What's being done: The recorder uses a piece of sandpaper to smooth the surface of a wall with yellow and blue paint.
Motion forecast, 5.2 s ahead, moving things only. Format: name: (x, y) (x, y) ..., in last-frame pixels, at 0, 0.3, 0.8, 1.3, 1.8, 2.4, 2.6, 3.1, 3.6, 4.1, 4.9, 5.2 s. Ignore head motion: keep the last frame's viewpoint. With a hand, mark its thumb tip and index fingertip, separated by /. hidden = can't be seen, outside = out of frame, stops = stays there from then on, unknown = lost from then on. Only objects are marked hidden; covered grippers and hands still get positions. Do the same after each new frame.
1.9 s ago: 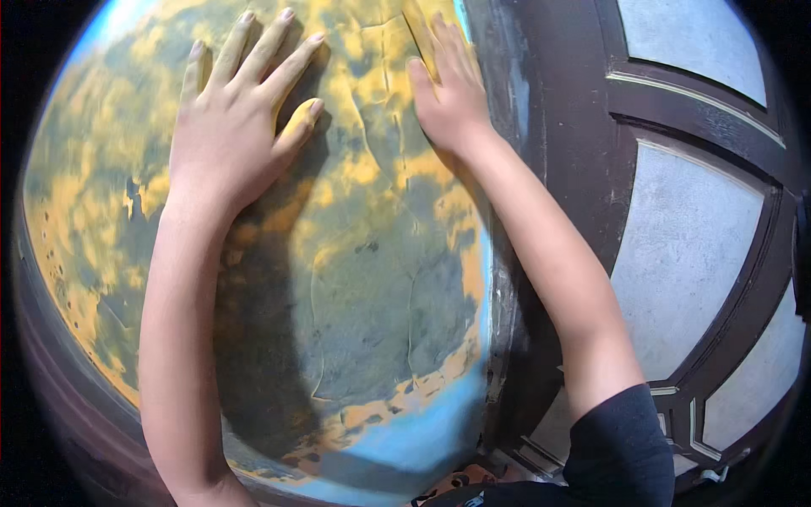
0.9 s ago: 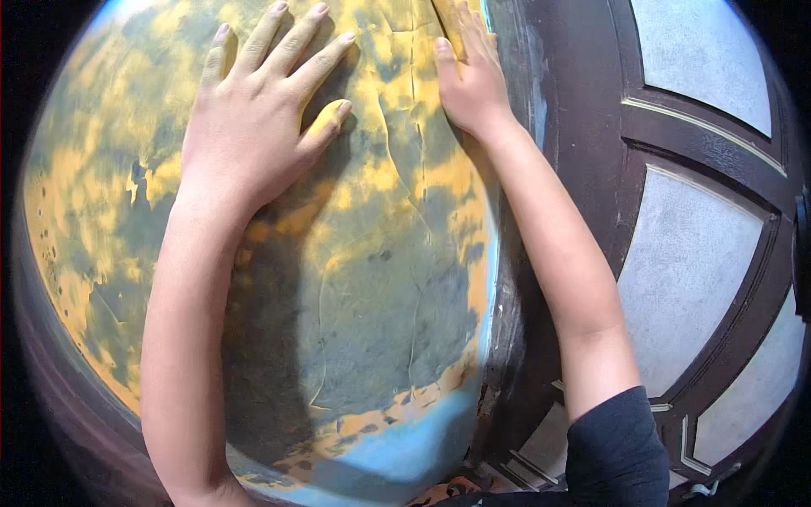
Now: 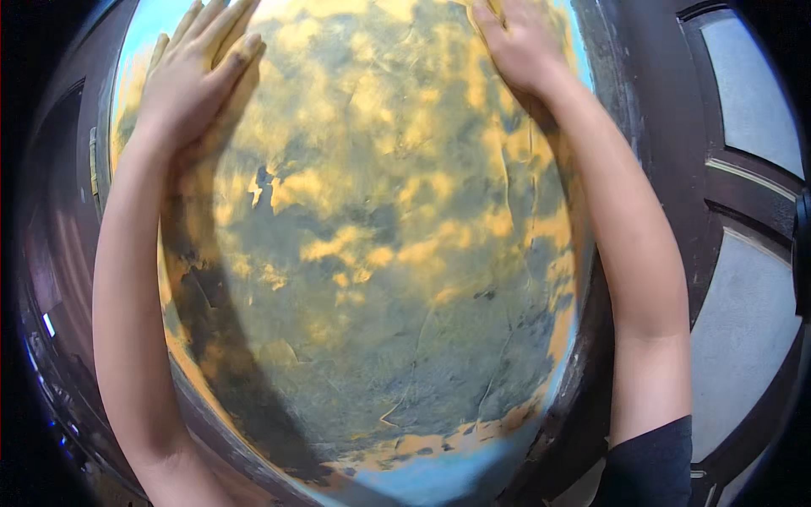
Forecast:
yellow sandpaper sheet: (488, 8) (447, 18) (418, 4) (372, 9) (323, 21) (358, 8) (333, 23) (340, 27) (346, 31) (370, 26) (410, 20) (396, 12)
left hand: (246, 46)/outside (259, 28)/outside (213, 33)/outside unknown
right hand: (497, 7)/outside outside outside outside (298, 29)/outside outside (310, 6)/outside outside (355, 35)/outside (395, 11)/outside (393, 24)/outside (395, 17)/outside

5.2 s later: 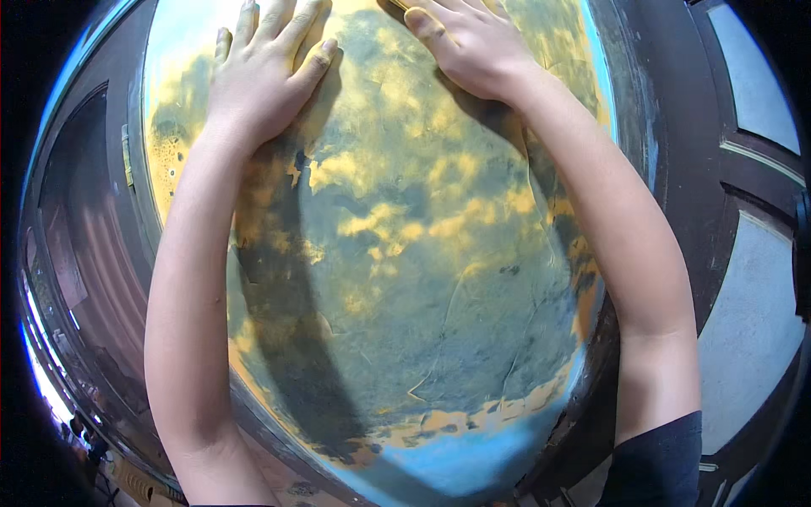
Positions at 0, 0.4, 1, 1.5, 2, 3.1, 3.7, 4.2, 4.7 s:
yellow sandpaper sheet: (405, 6) (404, 16) (406, 12) outside (397, 11) (413, 5) (425, 6) (409, 8) (332, 3)
right hand: (405, 12)/outside (412, 14)/outside (402, 19)/outside (439, 5)/outside (439, 11)/outside outside outside (470, 33)/outside (492, 34)/outside

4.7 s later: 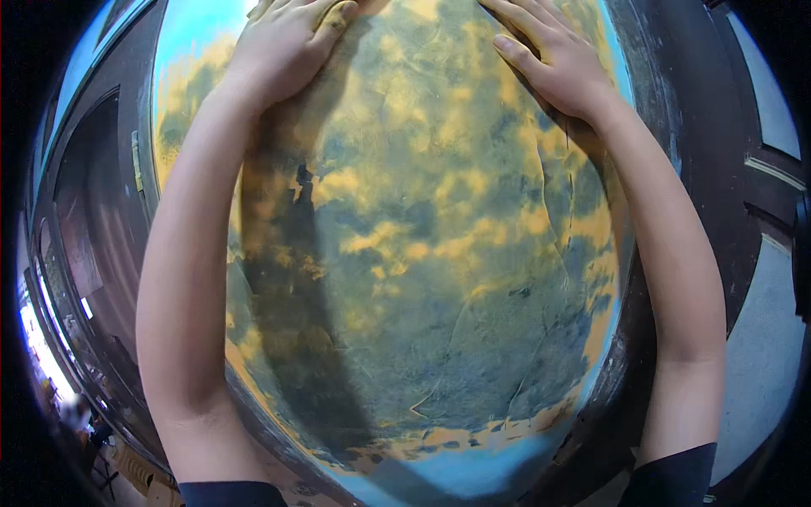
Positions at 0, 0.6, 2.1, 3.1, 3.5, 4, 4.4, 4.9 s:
yellow sandpaper sheet: (332, 10) (258, 22) hidden hidden (323, 45) (207, 120) (236, 157) (194, 127)
left hand: outside (268, 20)/(267, 0) (236, 16)/outside (380, 35)/outside (345, 83)/(355, 26) (259, 172)/(254, 112) (260, 212)/(260, 151) (224, 164)/(217, 110)
right hand: (501, 39)/outside (503, 41)/outside (514, 46)/(496, 7) (516, 50)/(508, 7) unknown

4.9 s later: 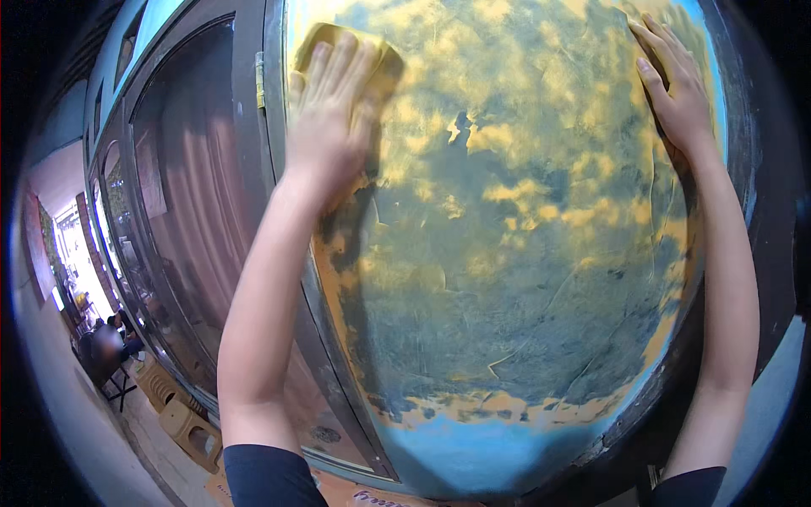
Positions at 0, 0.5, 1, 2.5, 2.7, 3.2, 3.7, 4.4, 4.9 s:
yellow sandpaper sheet: (340, 56) outside hidden hidden hidden hidden hidden outside outside
left hand: (367, 97)/(367, 46) outside outside outside outside outside outside outside (476, 6)/outside
right hand: (645, 59)/(634, 24) (642, 67)/(633, 29) (642, 69)/(635, 29) (640, 52)/(636, 16) (624, 3)/outside outside outside unknown

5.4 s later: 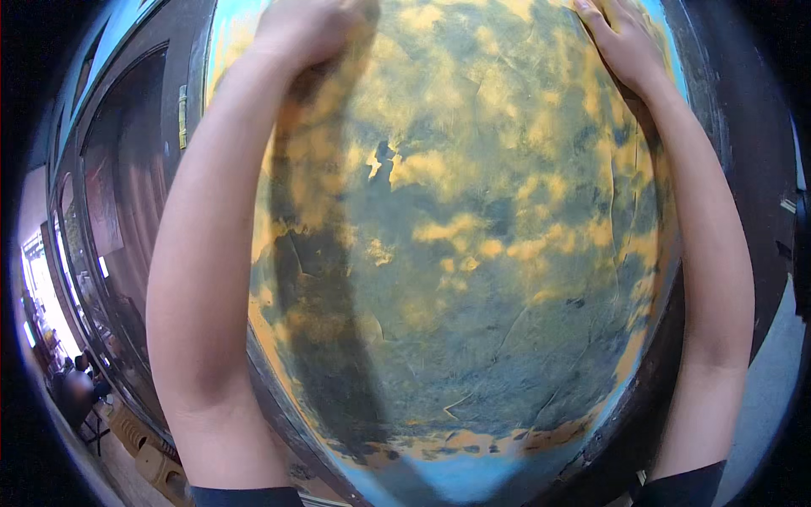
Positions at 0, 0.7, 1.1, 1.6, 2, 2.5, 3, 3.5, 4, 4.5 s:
yellow sandpaper sheet: (334, 7) (282, 11) (242, 13) (306, 13) (242, 22) (252, 32) (234, 48) (215, 59) (218, 93) (217, 125)
left hand: outside (321, 24)/outside (279, 23)/outside (324, 43)/outside (276, 43)/(269, 1) (268, 59)/(263, 11) (250, 79)/(242, 32) (244, 68)/(233, 24) (276, 133)/(252, 80) (256, 165)/(234, 109)

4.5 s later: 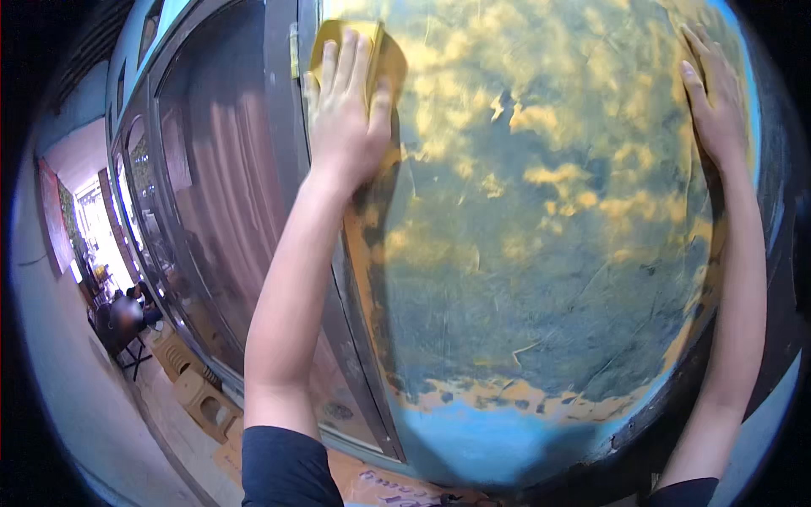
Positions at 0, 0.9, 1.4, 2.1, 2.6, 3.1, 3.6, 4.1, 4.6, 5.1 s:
yellow sandpaper sheet: (347, 53) (355, 115) (368, 289) (389, 294) (394, 340) (418, 369) (446, 396) (434, 383) (449, 404) (462, 422)
left hand: (385, 93)/(365, 42) (392, 152)/(373, 100) (399, 320)/(379, 285) (417, 328)/(399, 295) (419, 368)/(399, 341) (442, 397)/(421, 372) (465, 417)/(448, 394) (462, 406)/(437, 382) (459, 417)/(448, 395) (470, 433)/(460, 408)

